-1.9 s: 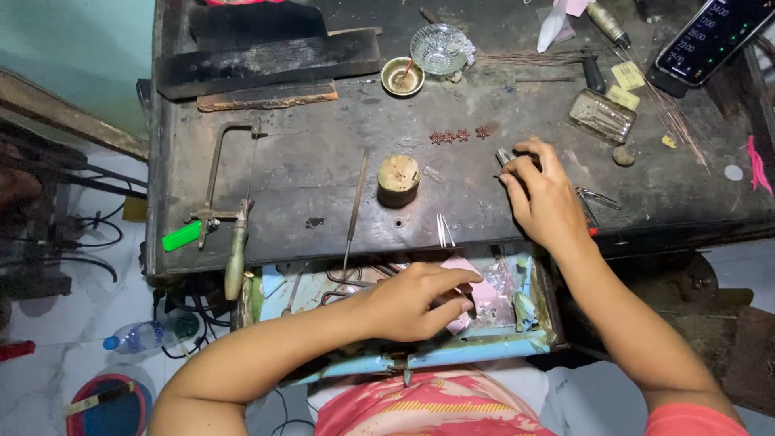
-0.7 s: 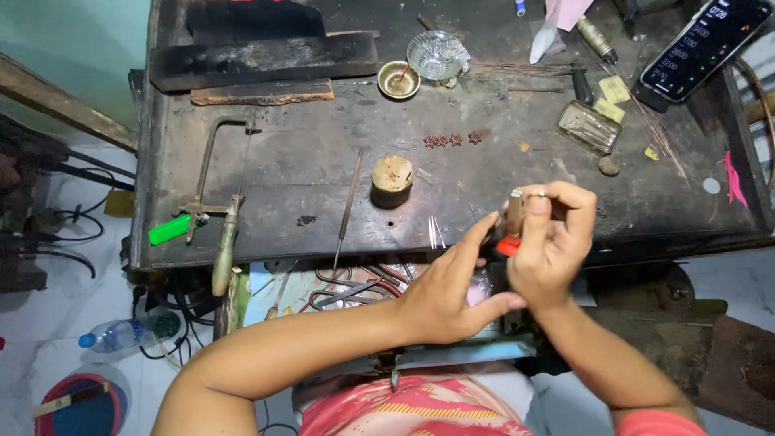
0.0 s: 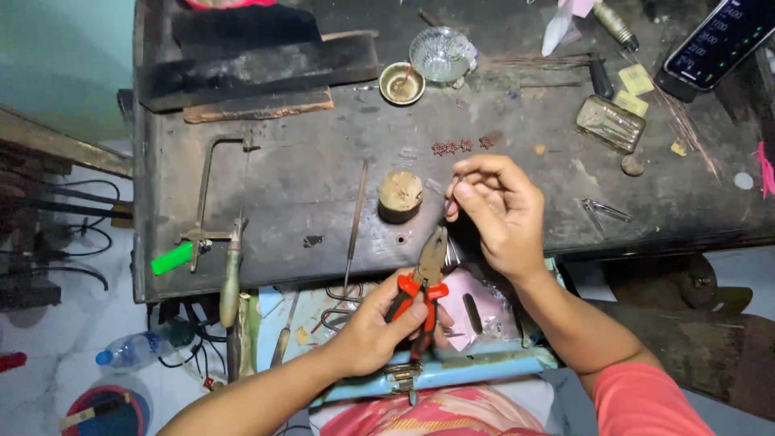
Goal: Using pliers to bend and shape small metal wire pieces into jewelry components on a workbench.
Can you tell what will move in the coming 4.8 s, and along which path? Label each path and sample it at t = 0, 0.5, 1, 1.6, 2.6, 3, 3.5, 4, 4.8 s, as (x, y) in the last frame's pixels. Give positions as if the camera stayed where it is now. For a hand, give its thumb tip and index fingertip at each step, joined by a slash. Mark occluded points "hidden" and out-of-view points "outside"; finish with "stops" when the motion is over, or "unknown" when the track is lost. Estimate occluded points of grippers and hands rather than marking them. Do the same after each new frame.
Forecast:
red and black combination pliers: (424, 285) (425, 272) (418, 268) (417, 269) (418, 272) (422, 276) (427, 279) (424, 277) (420, 274)
small metal wire strip: (447, 203) (438, 204) (425, 195) (424, 200) (424, 200) (430, 197) (433, 197) (433, 201) (430, 207)
left hand: (425, 307)/(434, 294) (424, 292)/(432, 290) (420, 287)/(439, 265) (421, 282)/(441, 302) (420, 283)/(446, 298) (426, 295)/(450, 289) (432, 297)/(456, 298) (429, 296)/(453, 295) (427, 293)/(453, 297)
right hand: (460, 186)/(459, 171) (444, 190)/(448, 179) (429, 186)/(428, 170) (427, 186)/(428, 184) (427, 187)/(432, 189) (434, 183)/(437, 180) (438, 184)/(438, 163) (439, 188)/(442, 156) (444, 193)/(461, 158)

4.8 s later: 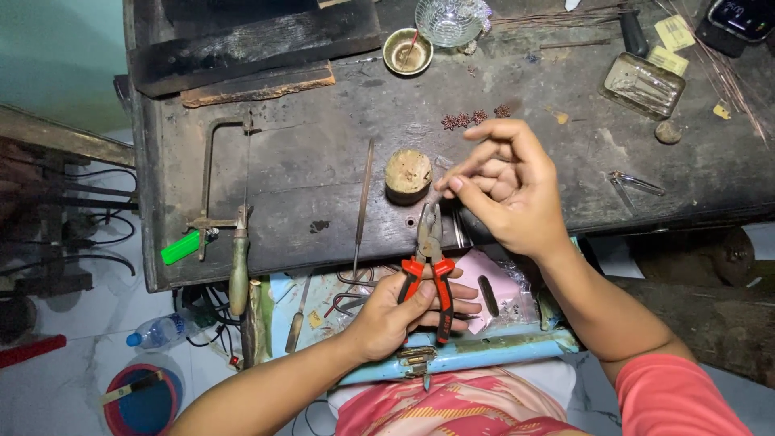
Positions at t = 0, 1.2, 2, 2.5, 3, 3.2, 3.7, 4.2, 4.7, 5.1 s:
red and black combination pliers: (429, 264) (431, 266) (431, 272) (433, 278) (432, 283) (432, 283) (429, 274) (437, 280) (358, 252) (296, 192)
small metal wire strip: (437, 194) (435, 188) (438, 205) (439, 211) (439, 214) (439, 214) (431, 197) (438, 184) (475, 145) hidden
left hand: (436, 285)/(464, 286) (437, 287)/(461, 287) (434, 291)/(456, 298) (438, 291)/(455, 309) (437, 294)/(449, 319) (437, 293)/(450, 321) (435, 290)/(456, 299) (441, 303)/(467, 286) (378, 267)/(340, 208) (320, 220)/(307, 181)
right hand: (453, 179)/(470, 140) (441, 187)/(437, 167) (442, 188)/(446, 194) (440, 192)/(447, 201) (441, 194)/(447, 204) (438, 193)/(445, 203) (450, 182)/(431, 178) (458, 173)/(441, 167) (476, 148)/(484, 107) (485, 135)/(486, 116)

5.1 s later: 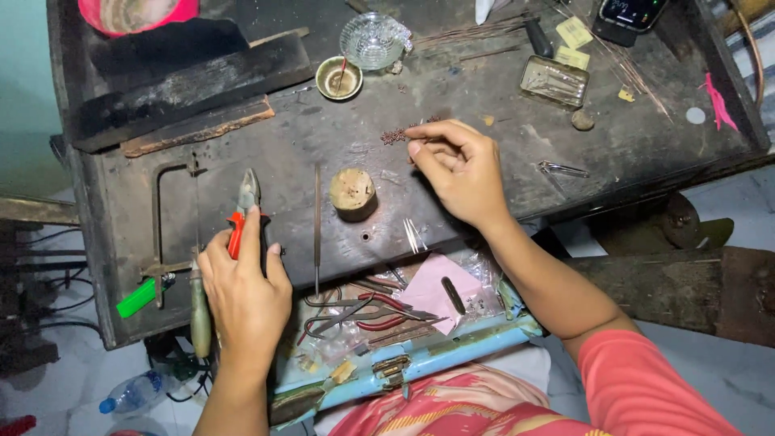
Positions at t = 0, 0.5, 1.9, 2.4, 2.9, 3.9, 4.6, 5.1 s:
tapered ring mandrel: hidden outside (412, 103) (350, 222) (299, 241) (359, 225) stops
long thin metal file: (317, 223) (317, 223) (308, 216) (287, 213) (263, 209) stops
left hand: (273, 248)/(254, 212) (272, 240)/(252, 213) (308, 242)/(298, 222) (323, 233)/(302, 193) (298, 241)/(302, 197) (357, 257)/(351, 217) (371, 258)/(359, 230) (370, 260)/(357, 231)
right hand: (413, 146)/(410, 128) outside (440, 143)/(443, 118) (376, 237)/(379, 217) (366, 240)/(357, 233) (382, 225)/(396, 207) (382, 243)/(382, 233) (383, 243)/(384, 224)

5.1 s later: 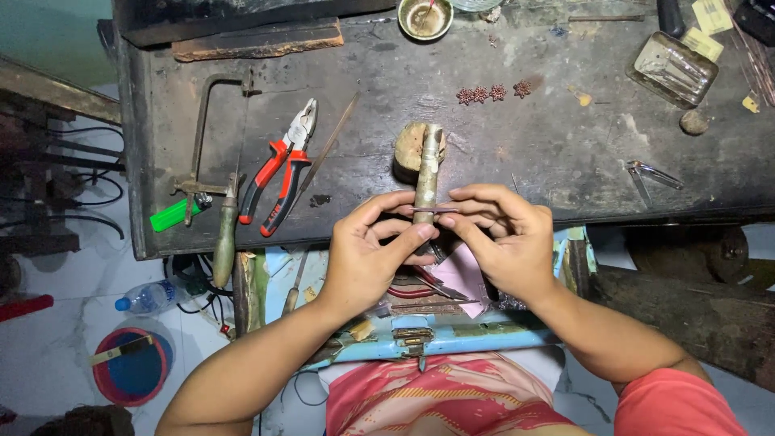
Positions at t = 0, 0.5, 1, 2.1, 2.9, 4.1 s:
left hand: (432, 230)/(420, 195) (433, 229)/(420, 197) (432, 228)/(417, 194) (430, 227)/(417, 195) (415, 212)/(413, 196) (413, 209)/(414, 201)
right hand: (447, 214)/(455, 193) (447, 214)/(452, 207) (444, 215)/(454, 196) (443, 214)/(444, 213) (438, 213)/(439, 208) (433, 214)/(438, 210)

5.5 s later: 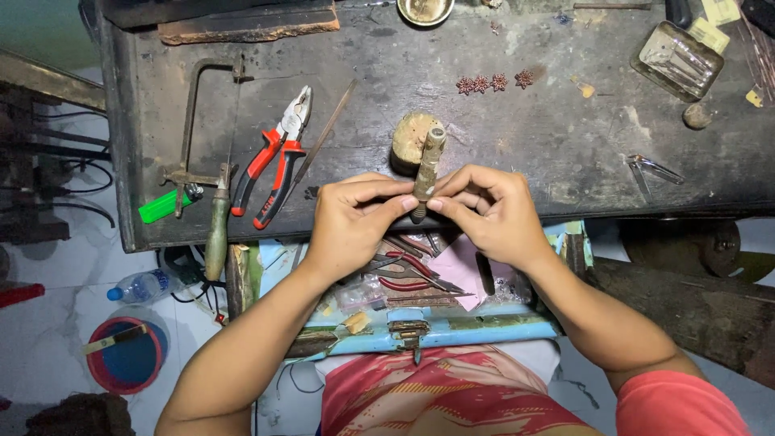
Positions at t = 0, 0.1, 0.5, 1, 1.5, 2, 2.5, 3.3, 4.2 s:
small metal wire strip: (423, 199) (423, 198) (423, 197) (422, 196) (423, 196) (422, 195) (420, 196) (432, 228) hidden
tapered ring mandrel: (427, 172) (428, 171) (428, 172) (426, 173) (427, 172) (426, 173) (425, 173) (439, 203) (615, 103)
left hand: (412, 199)/(415, 181) (411, 197)/(414, 179) (416, 196)/(417, 181) (414, 195)/(416, 176) (415, 200)/(416, 180) (413, 193)/(414, 176) (412, 192)/(415, 176) (424, 226)/(425, 209) (305, 158)/(274, 127)
right hand: (434, 203)/(437, 197) (435, 201)/(436, 190) (433, 200)/(429, 182) (431, 199)/(430, 183) (435, 196)/(435, 182) (431, 193)/(432, 182) (426, 191)/(430, 185) (441, 216)/(449, 219) (586, 109)/(595, 111)

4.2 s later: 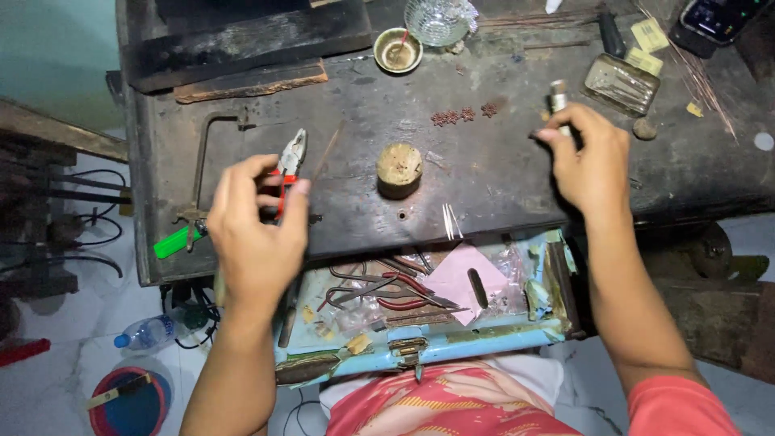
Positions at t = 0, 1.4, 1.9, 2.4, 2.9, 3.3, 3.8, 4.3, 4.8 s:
red and black combination pliers: (282, 182) (409, 259) (411, 260) (414, 262) (385, 275) (384, 269) (388, 267) (392, 266) (397, 263)
small metal wire strip: hidden (450, 186) (448, 189) (447, 191) (407, 199) (402, 192) stops
tapered ring mandrel: (562, 121) (549, 130) stops
left hand: (301, 184)/(274, 159) (403, 274)/(424, 259) (405, 276)/(421, 271) (408, 278)/(431, 275) (381, 285)/(407, 290) (377, 274)/(401, 280) (380, 272)/(406, 280) (384, 271)/(410, 280) (393, 273)/(417, 277)
right hand: (542, 129)/(549, 130) (466, 195)/(471, 200) (465, 195)/(468, 201) (468, 194)/(472, 199) (418, 210)/(418, 199) (415, 199)/(415, 195) stops

